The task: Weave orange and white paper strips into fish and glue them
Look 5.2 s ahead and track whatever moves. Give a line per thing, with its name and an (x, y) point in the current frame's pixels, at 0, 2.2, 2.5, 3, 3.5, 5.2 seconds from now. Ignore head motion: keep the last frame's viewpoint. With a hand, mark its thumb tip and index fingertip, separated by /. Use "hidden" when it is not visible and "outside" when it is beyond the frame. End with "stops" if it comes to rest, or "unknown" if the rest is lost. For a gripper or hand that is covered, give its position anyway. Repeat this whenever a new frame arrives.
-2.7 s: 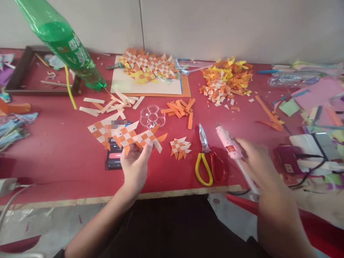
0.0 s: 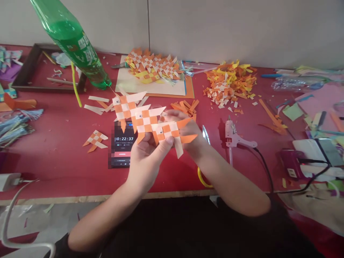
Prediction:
chain of woven orange and white paper fish: (145, 120) (143, 204) (141, 211) (138, 186) (147, 146) (156, 112)
small woven paper fish: hidden (182, 170) (183, 171) (186, 169) (179, 167) (163, 140)
left hand: (171, 137)/(167, 128) (168, 185)/(165, 176) (168, 192)/(175, 187) (174, 167)/(167, 158) (173, 158)/(170, 162) (165, 128)/(157, 119)

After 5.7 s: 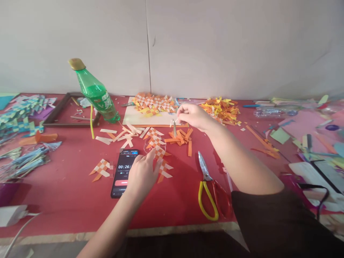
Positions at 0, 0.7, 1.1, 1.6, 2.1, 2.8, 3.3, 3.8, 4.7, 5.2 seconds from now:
pink hot glue gun: (226, 161) (226, 161) (232, 163) (188, 177) (188, 174) (187, 173) (185, 172) (181, 175) (221, 159) (221, 159)
small pale green tassel: (174, 128) (180, 161) (180, 161) (180, 161) (180, 161) (180, 161) (180, 161) (180, 161) (180, 161) (178, 151)
left hand: (159, 159)/(158, 150) (154, 174)/(157, 172) (164, 189)/(167, 182) (165, 188)/(165, 174) (165, 188)/(165, 174) (165, 188)/(165, 176) (166, 188)/(166, 173) (166, 188)/(166, 174) (165, 188)/(165, 174) (163, 186)/(165, 179)
right hand: (179, 117)/(179, 117) (238, 163)/(236, 154) (235, 171)/(233, 162) (197, 187)/(201, 189) (197, 184)/(193, 187) (196, 183)/(184, 181) (196, 180)/(199, 182) (191, 176)/(199, 180) (196, 152)/(194, 153) (182, 154)/(183, 157)

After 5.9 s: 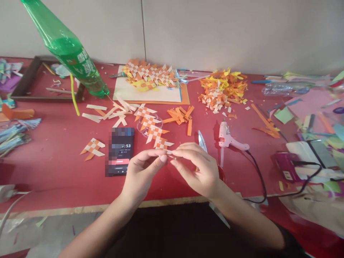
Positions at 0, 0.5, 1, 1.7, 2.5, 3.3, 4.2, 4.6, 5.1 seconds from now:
small pale green tassel: (169, 153) (170, 160) (171, 165) (171, 167) (175, 177) (174, 174) (172, 172) (169, 171) (166, 169)
left hand: (165, 157)/(165, 154) (164, 162)/(167, 156) (167, 165)/(163, 161) (163, 180)/(165, 189) (168, 180)/(159, 183) (172, 173)/(159, 172) (168, 170)/(171, 166) (174, 178)/(177, 178) (163, 167)/(164, 170)
right hand: (175, 162)/(173, 155) (178, 165)/(172, 167) (176, 169)/(174, 167) (181, 176)/(174, 176) (181, 180)/(176, 184) (180, 175)/(182, 180) (224, 108)/(226, 115) (181, 160)/(172, 143) (171, 170)/(168, 170)

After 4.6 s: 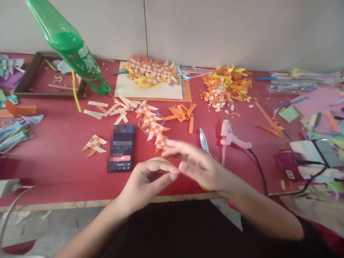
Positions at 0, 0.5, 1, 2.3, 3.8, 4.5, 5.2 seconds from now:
small pale green tassel: (170, 168) (168, 166) hidden (172, 164) (171, 164) (181, 169) (172, 152)
left hand: (175, 175)/(179, 175) (164, 164)/(165, 167) (166, 162)/(160, 173) (171, 164)/(173, 172) (168, 166)/(171, 170) (168, 170)/(171, 172) (158, 158)/(163, 154)
right hand: (182, 157)/(173, 140) (172, 167)/(169, 167) (175, 168)/(170, 166) (178, 166)/(175, 168) (177, 166)/(173, 167) (178, 172)/(178, 173) (171, 151)/(170, 153)

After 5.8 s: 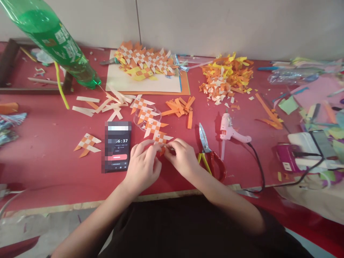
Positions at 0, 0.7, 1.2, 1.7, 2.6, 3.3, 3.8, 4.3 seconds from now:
small pale green tassel: (169, 148) (169, 148) (168, 147) (168, 148) (169, 147) (170, 147) (172, 152) (175, 152)
left hand: (153, 159)/(163, 149) (150, 160)/(161, 150) (150, 161)/(161, 151) (150, 161)/(163, 149) (152, 160)/(164, 152) (152, 160)/(164, 150) (158, 162)/(166, 154) (162, 162)/(168, 156)
right hand: (167, 148)/(167, 150) (168, 147)/(167, 148) (165, 148)/(165, 149) (167, 149)/(165, 149) (168, 149)/(167, 149) (169, 148)/(167, 149) (173, 153)/(172, 154) (181, 146)/(179, 148)

